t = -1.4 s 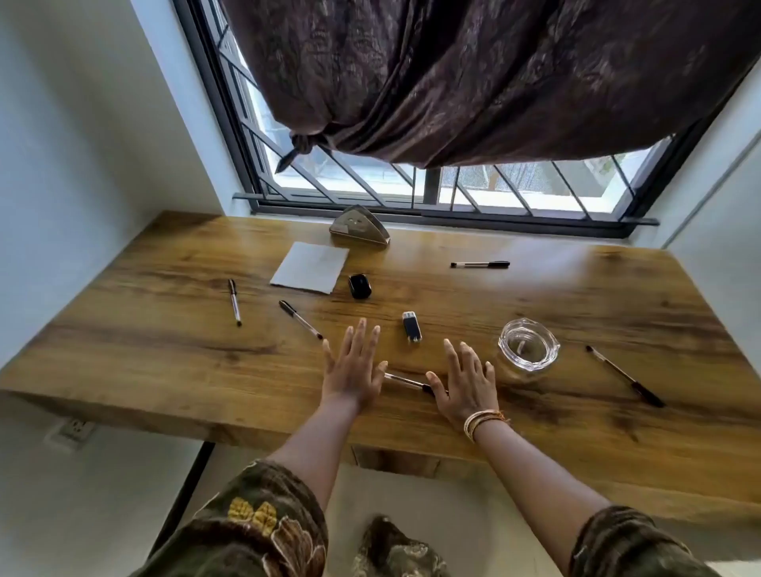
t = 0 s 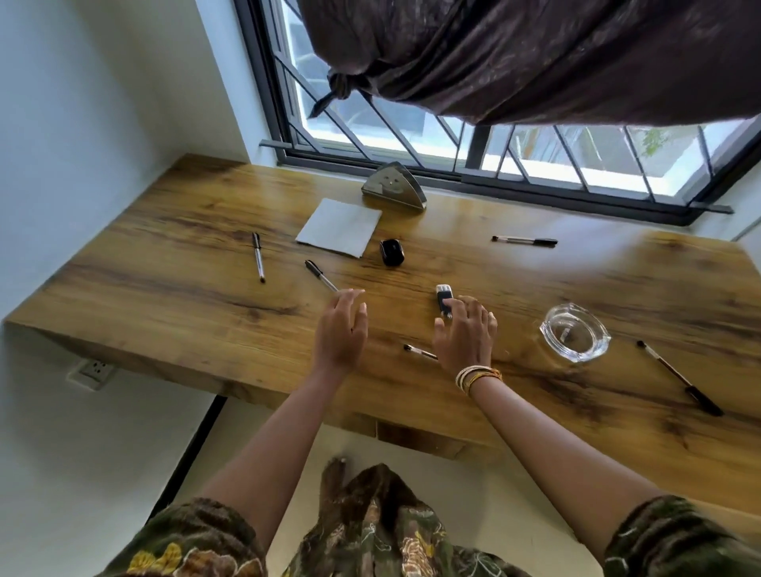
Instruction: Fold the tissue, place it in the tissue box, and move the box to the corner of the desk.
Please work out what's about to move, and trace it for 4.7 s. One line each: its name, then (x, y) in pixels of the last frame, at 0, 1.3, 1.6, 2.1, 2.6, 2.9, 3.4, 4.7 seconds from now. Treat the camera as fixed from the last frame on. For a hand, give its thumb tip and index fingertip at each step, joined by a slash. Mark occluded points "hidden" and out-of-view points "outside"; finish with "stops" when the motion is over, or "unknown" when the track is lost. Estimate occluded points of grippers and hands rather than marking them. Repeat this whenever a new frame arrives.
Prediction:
white paper tissue: (339, 227) (339, 227) (338, 226) (336, 224) (325, 190) (321, 200) (321, 223) (427, 221)
left hand: (360, 304)/(361, 292) (311, 233)/(307, 215) (311, 233)/(307, 214) (314, 222)/(307, 212) (300, 178)/(326, 203) (302, 186)/(317, 200) (313, 208)/(329, 221) (376, 195)/(376, 187)
right hand: (440, 323)/(447, 306) (339, 231)/(369, 227) (343, 232)/(361, 231) (344, 222)/(346, 213) (316, 185)/(320, 169) (334, 197)/(332, 184) (329, 213)/(326, 204) (423, 236)/(427, 229)

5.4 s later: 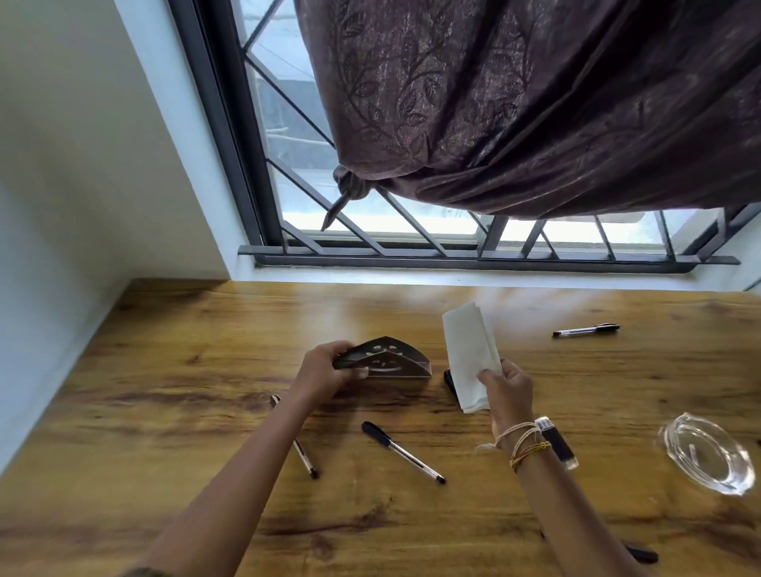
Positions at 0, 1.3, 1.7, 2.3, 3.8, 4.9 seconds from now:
white paper tissue: (471, 355) (381, 358) (380, 361) (378, 359) (73, 325) (97, 319)
metal tissue holder: (385, 359) (382, 377) (383, 377) (381, 373) (103, 328) (119, 320)
left hand: (368, 375)/(363, 355) (357, 371)/(350, 357) (348, 376)/(346, 358) (346, 386)/(350, 364) (82, 351)/(79, 371) (111, 351)/(94, 357)
right hand: (480, 373)/(477, 363) (415, 356)/(405, 345) (415, 365)/(412, 343) (401, 384)/(405, 361) (190, 361)/(193, 345) (185, 376)/(195, 360)

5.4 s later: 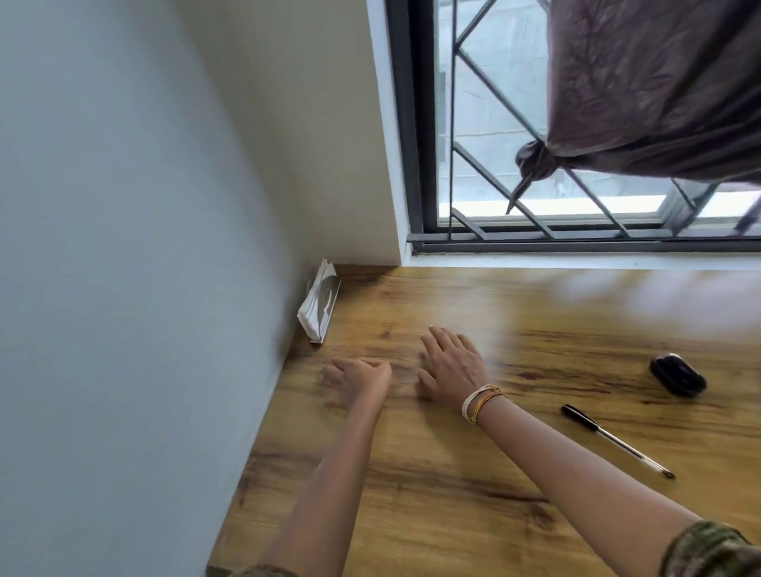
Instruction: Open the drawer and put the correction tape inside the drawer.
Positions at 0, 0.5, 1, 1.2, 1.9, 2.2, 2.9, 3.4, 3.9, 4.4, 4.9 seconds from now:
left hand: (378, 367)/(330, 364) (532, 448)/(486, 417) outside outside outside outside outside outside unknown
right hand: (420, 370)/(426, 339) (607, 452)/(608, 415) outside outside outside outside outside outside unknown

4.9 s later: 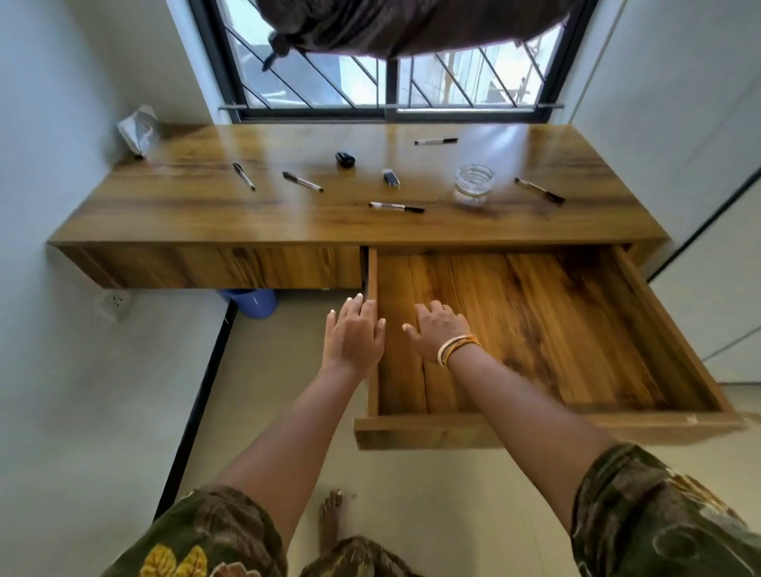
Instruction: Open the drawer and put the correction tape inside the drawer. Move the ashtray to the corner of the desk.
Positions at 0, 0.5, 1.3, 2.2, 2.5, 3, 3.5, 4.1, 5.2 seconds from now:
black and silver correction tape: (390, 178) (390, 178) hidden (388, 184) (399, 236) (408, 287) (400, 279) stops
left hand: (376, 316)/(368, 297) (329, 241)/(320, 223) (347, 210)/(341, 193) (342, 215)/(341, 200) (368, 242)/(363, 218) (381, 268)/(368, 224) (382, 269)/(368, 225) (381, 270)/(368, 225) (355, 217)/(357, 207)
right hand: (403, 321)/(416, 304) (351, 243)/(363, 231) (372, 181)/(385, 168) (383, 187)/(381, 180) (393, 231)/(397, 228) (400, 287)/(412, 288) (397, 275)/(411, 286) (404, 288)/(410, 286) (405, 224)/(402, 221)

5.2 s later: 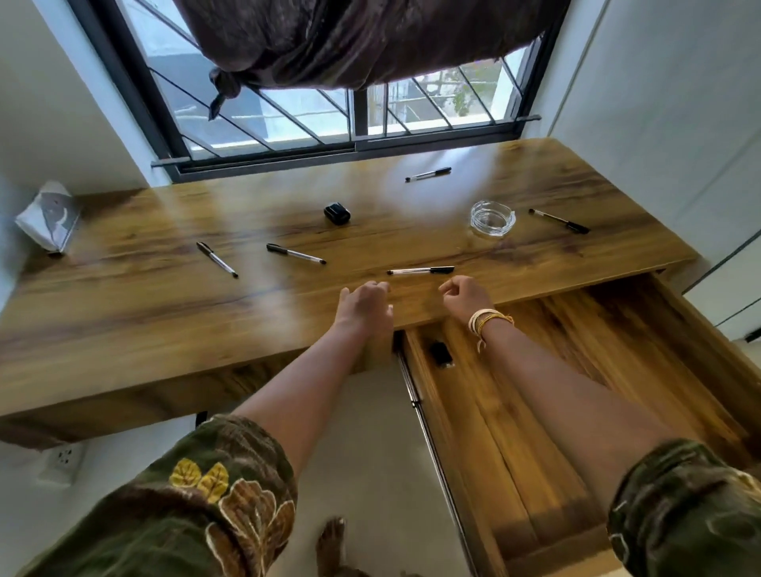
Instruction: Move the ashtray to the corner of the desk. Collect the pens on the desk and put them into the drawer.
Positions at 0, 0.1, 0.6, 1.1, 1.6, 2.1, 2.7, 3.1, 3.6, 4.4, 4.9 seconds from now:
clear glass ashtray: (492, 218) (492, 218) (492, 218) (503, 232) (439, 204) (299, 221) (101, 263) (42, 290) (32, 293) stops
left hand: (390, 303)/(385, 286) (377, 304)/(375, 288) (394, 282)/(384, 250) (382, 260)/(380, 236) (375, 247)/(376, 234) (289, 224)/(291, 220) (103, 263)/(94, 270) (32, 295)/(21, 295) (14, 306)/(19, 304) (48, 294)/(35, 294) (184, 264)/(179, 264)
right hand: (449, 298)/(441, 292) (445, 287)/(446, 279) (469, 237)/(489, 237) (500, 239)/(511, 249) (449, 209)/(447, 203) (306, 211)/(306, 208) (124, 255)/(126, 260) (68, 276)/(72, 272) (56, 276)/(60, 275) (115, 265)/(103, 269) (218, 245)/(215, 243)

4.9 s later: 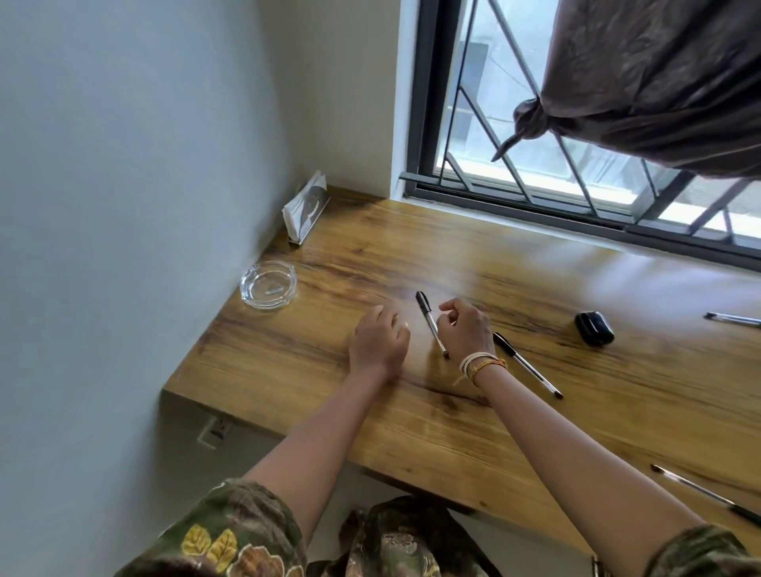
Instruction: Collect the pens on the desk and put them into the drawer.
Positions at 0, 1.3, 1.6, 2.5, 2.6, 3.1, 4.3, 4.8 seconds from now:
clear pen with black cap: (433, 325) (464, 335) (483, 344) (508, 359) (519, 364) (587, 396) (576, 376) (576, 367)
clear pen with black cap: (528, 365) (528, 365) (521, 359) (520, 362) (531, 364) (598, 400) (584, 378) (585, 369)
clear pen with black cap: (708, 494) (708, 494) (708, 494) (708, 494) (708, 494) (708, 494) (594, 380) (595, 371)
left hand: (404, 324)/(394, 313) (472, 332)/(465, 333) (489, 339)/(488, 339) (527, 353)/(524, 355) (534, 357)/(534, 360) (609, 395)/(598, 395) (594, 372)/(588, 370) (602, 363)/(596, 366)
right hand: (445, 317)/(441, 309) (481, 367)/(485, 362) (528, 365)/(538, 355) (523, 371)/(529, 363) (529, 375)/(536, 369) (683, 448)/(678, 458) (591, 408)/(592, 397) (594, 395)/(595, 385)

